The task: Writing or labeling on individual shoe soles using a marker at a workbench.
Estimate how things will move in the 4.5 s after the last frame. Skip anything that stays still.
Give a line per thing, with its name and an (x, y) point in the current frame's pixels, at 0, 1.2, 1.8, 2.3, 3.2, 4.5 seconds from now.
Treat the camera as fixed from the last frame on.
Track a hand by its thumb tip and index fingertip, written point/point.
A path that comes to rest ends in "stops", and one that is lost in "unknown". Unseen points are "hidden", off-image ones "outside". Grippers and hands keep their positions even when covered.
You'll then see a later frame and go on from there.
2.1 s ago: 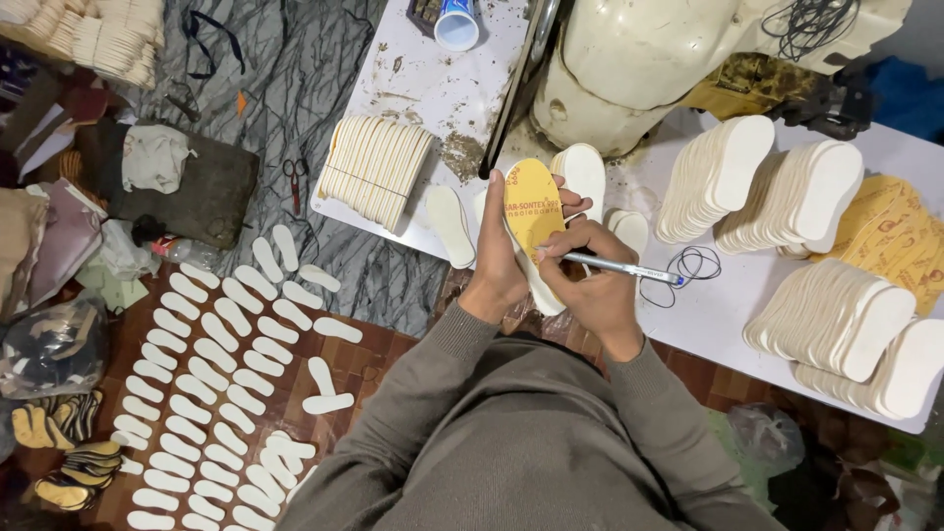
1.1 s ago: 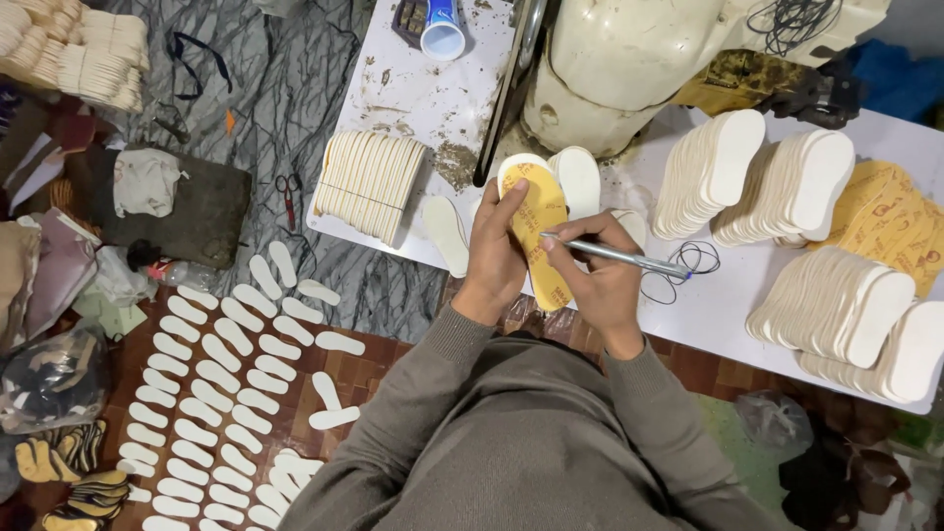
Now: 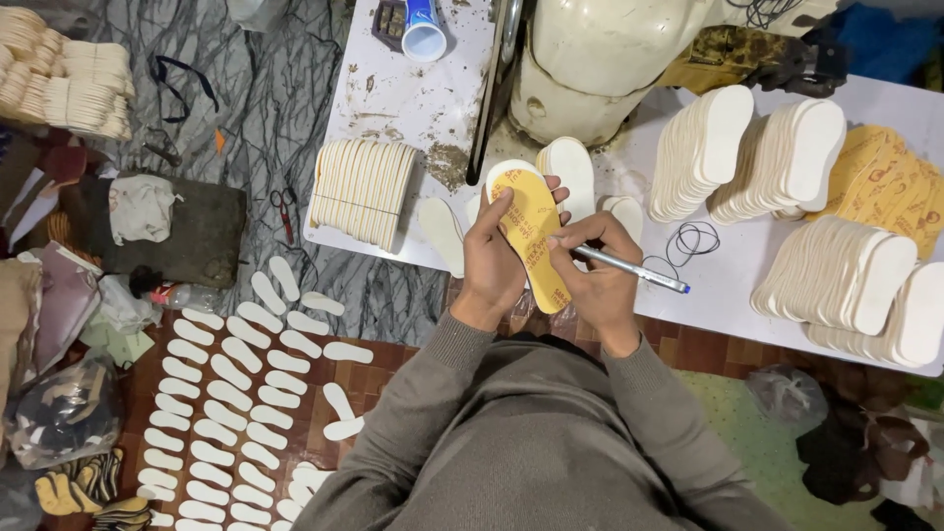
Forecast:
silver marker pen with blue end: (627, 267) (752, 319) (749, 296) (729, 278) (706, 257) (666, 251)
white insole with yellow printed back: hidden (716, 269) (743, 265) (736, 272) stops
white insole with yellow printed back: (533, 236) (636, 232) (627, 222) stops
white insole with yellow printed back: hidden (614, 187) (608, 182) (725, 209) (622, 243) (582, 235)
white insole with yellow printed back: hidden hidden hidden (674, 214) (562, 227) (554, 182)
left hand: (513, 193)/(522, 172) (717, 265)/(696, 249) (609, 208)/(604, 171) (714, 230)/(688, 196) (522, 187)/(609, 173) (524, 171)/(597, 169)
right hand: (549, 235)/(567, 245) (729, 296)/(744, 288) (753, 278)/(771, 270) (680, 260)/(702, 238) (710, 222)/(635, 207) (587, 248)/(603, 248)

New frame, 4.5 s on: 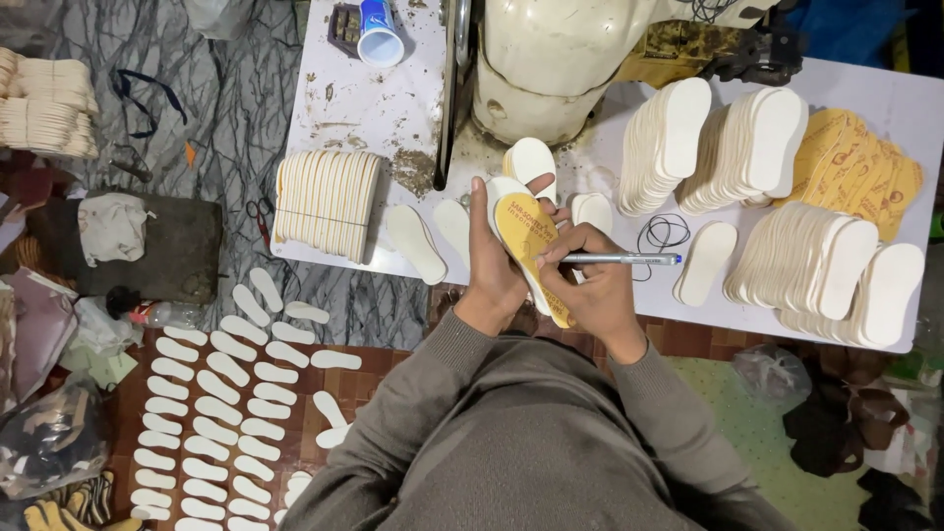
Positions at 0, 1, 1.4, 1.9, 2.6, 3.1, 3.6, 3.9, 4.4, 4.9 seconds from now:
silver marker pen with blue end: (617, 258) (636, 265) (636, 260) (637, 266) (652, 257) (683, 319) (721, 307) (709, 272) (639, 258) (619, 279)
white insole with yellow printed back: (531, 248) hidden hidden hidden hidden (598, 263) (707, 260) (716, 244) (701, 263) (701, 263)
white insole with yellow printed back: (506, 192) (549, 227) (544, 232) (542, 229) (548, 236) (585, 236) (618, 236) (591, 221) stops
white insole with yellow printed back: hidden hidden hidden hidden hidden hidden (584, 187) (554, 176) (574, 191) (577, 247)
white insole with yellow printed back: hidden hidden hidden hidden hidden hidden hidden hidden (554, 184) (562, 247)
left hand: (470, 185)/(546, 176) (534, 197)/(541, 193) (532, 211)/(548, 192) (526, 212)/(550, 188) (524, 196)/(563, 188) (565, 185)/(606, 206) (654, 216)/(627, 195) (568, 207)/(529, 174) (584, 227)/(552, 188) (557, 230)/(542, 199)
right hand: (539, 259)/(554, 258) (556, 253)/(573, 255) (558, 245)/(577, 253) (560, 248)/(574, 257) (591, 243)/(590, 237) (662, 279)/(661, 281) (700, 290)/(713, 278) (692, 263)/(716, 250) (613, 239)/(612, 225) (582, 266)/(586, 250)

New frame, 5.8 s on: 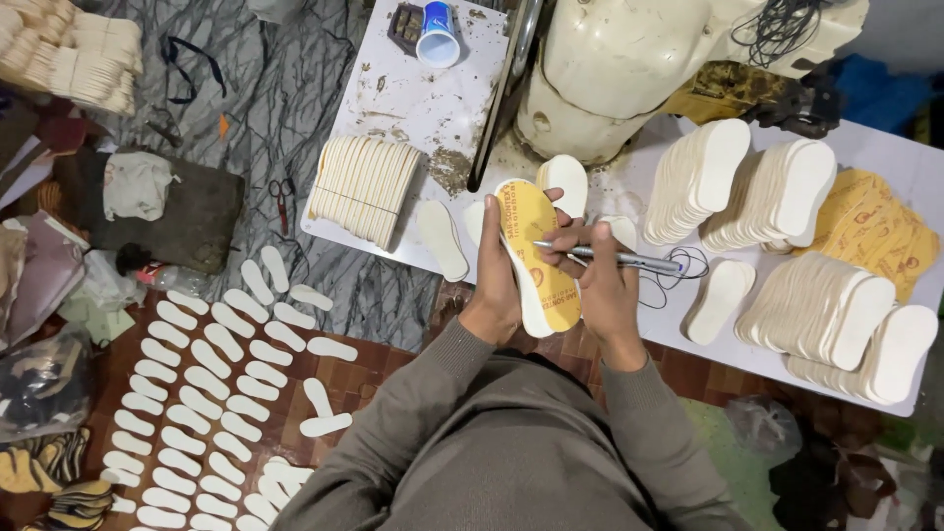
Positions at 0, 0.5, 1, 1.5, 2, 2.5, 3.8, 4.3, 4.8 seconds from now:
silver marker pen with blue end: (615, 257) (575, 249) (560, 251) (603, 260) (550, 277) (558, 280) (506, 297) (526, 264) (540, 233)
white insole with yellow printed back: (540, 254) (489, 229) (477, 226) (477, 226) hidden hidden (481, 239) (512, 220) (498, 223)
white insole with yellow printed back: hidden hidden hidden (453, 225) (466, 232) (467, 240) (460, 203) (460, 224) (438, 219)
left hand: (488, 201)/(557, 193) (448, 172)/(522, 175) (435, 165)/(516, 169) (462, 176)/(507, 160) (483, 195)/(490, 196) (483, 206)/(492, 203) (457, 206)/(472, 201) (471, 271)/(494, 249) (463, 261)/(471, 239)
right hand: (608, 225)/(558, 249) (503, 229)/(520, 235) (497, 221)/(510, 230) (546, 235)/(560, 242) (484, 245)/(501, 254) (493, 249)/(507, 260) (472, 274)/(485, 257) (504, 251)/(513, 244) (534, 219)/(539, 209)

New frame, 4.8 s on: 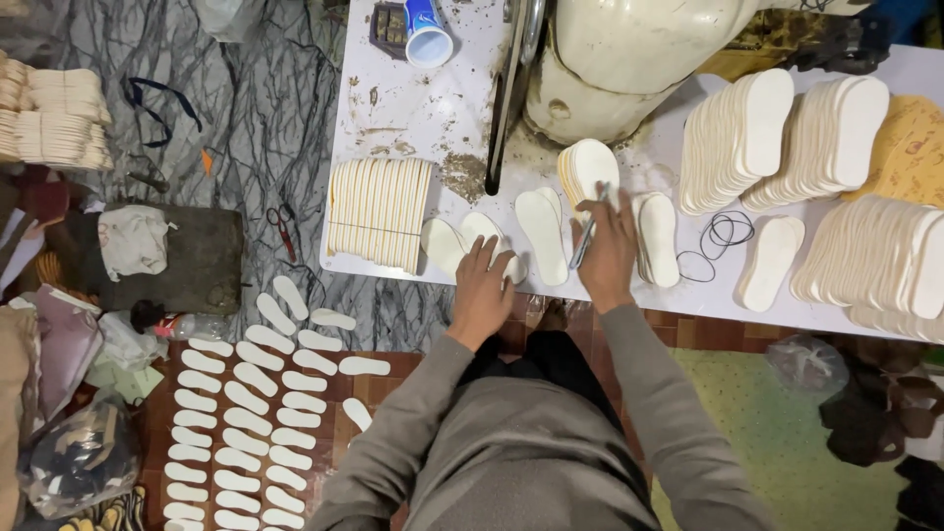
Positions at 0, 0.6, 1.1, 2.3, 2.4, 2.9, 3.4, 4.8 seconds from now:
silver marker pen with blue end: (586, 236) (616, 260) (623, 296) (645, 307) (636, 314) (652, 316) (653, 320) (647, 315)
white insole with yellow printed back: hidden (593, 212) (570, 251) (563, 330) (563, 330) (566, 332) (564, 336) hidden
white insole with yellow printed back: hidden (584, 210) (537, 250) hidden hidden hidden hidden (556, 305)
left hand: (507, 280)/(511, 255) (554, 233)/(536, 206) (503, 221)/(513, 198) (515, 225)/(580, 221) (515, 225)/(582, 223) (512, 221)/(582, 217) (514, 223)/(588, 218) (557, 250)/(577, 233)
right hand: (576, 222)/(581, 211) (582, 245)/(594, 238) (590, 268)/(594, 276) (565, 303)/(585, 300) (556, 308)/(578, 304) (570, 302)/(590, 309) (568, 297)/(590, 303) (562, 295)/(580, 303)

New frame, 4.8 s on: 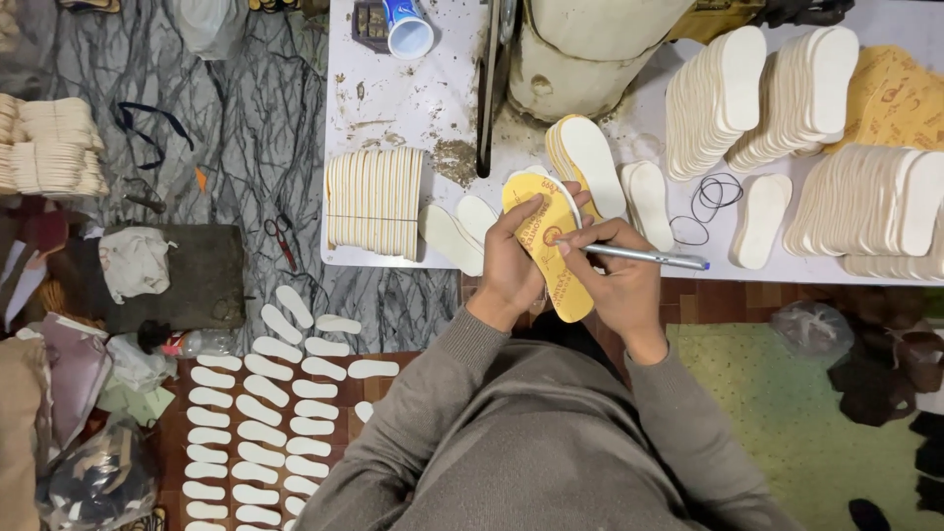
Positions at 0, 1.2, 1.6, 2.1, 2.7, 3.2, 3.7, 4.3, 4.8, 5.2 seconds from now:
silver marker pen with blue end: (637, 254) (573, 278) (550, 261) (572, 199) (593, 233) (637, 249) (669, 276) (647, 255) (640, 287) (644, 264)
white insole with yellow printed back: (547, 243) (520, 255) (517, 219) (478, 216) stops
white insole with yellow printed back: hidden (594, 163) (594, 163) (587, 147) (542, 176) (575, 197) (560, 235) (560, 242) (549, 238) (552, 250)
white insole with yellow printed back: hidden hidden hidden hidden (534, 180) (527, 217) (534, 250) hidden hidden hidden
left hand: (547, 204)/(564, 187) (471, 206)/(512, 198) (463, 213)/(488, 209) (484, 225)/(504, 225) (504, 183)/(498, 172) (492, 184)/(508, 167) (503, 176)/(562, 156) (517, 192)/(575, 164) (506, 195)/(571, 166) (507, 200)/(573, 169)
right hand: (554, 245)/(572, 251) (544, 257)/(544, 241) (516, 258)/(521, 233) (562, 184)/(568, 169) (546, 216)/(558, 195) (613, 220)/(614, 222) (666, 230)/(610, 203) (559, 254)/(576, 252) (554, 271)/(567, 278) (564, 246)/(581, 251)

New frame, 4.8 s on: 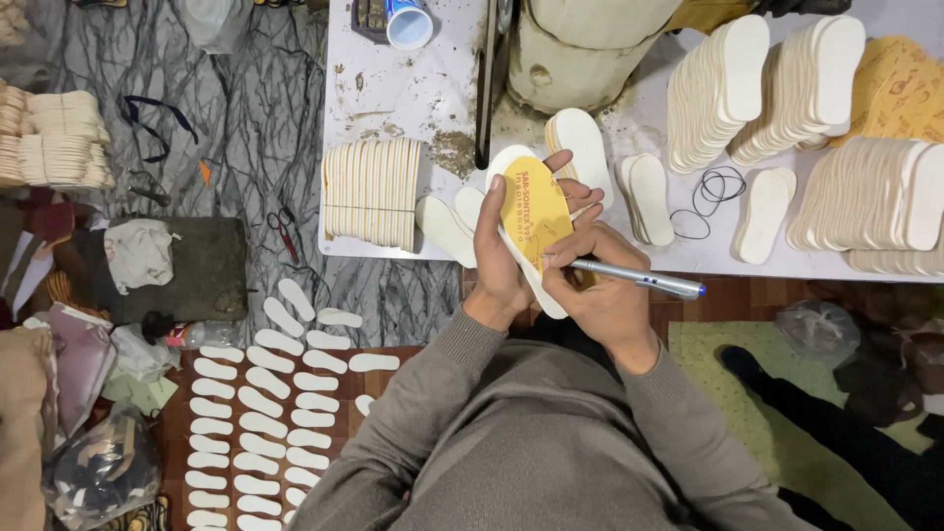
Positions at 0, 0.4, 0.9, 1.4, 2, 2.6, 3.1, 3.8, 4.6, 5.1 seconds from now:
silver marker pen with blue end: (631, 274) (635, 251) (630, 262) (665, 252) (631, 259) (644, 255) (633, 266) (577, 262) (556, 274) (510, 209)
white insole with yellow printed back: (540, 224) (543, 237) (539, 236) (542, 234) hidden hidden hidden (535, 171) stops
white insole with yellow printed back: hidden hidden hidden hidden (550, 231) (549, 229) (542, 228) (533, 207) (520, 235) (484, 168)
left hand: (496, 180)/(563, 151) (497, 185)/(565, 154) (491, 182)/(561, 152) (473, 175)/(552, 146) (540, 194)/(568, 177) (538, 190)/(566, 173) (530, 186)/(558, 169) (482, 169)/(527, 165) (489, 196)/(517, 195) (479, 235)/(478, 227)
right hand: (545, 258)/(557, 265) (555, 233)/(572, 237) (548, 242)/(565, 246) (589, 233)/(609, 239) (556, 242)/(572, 248) (567, 227)/(586, 237) (557, 235)/(571, 244) (539, 251)/(547, 225) (515, 274)/(520, 241) (487, 202)/(490, 186)

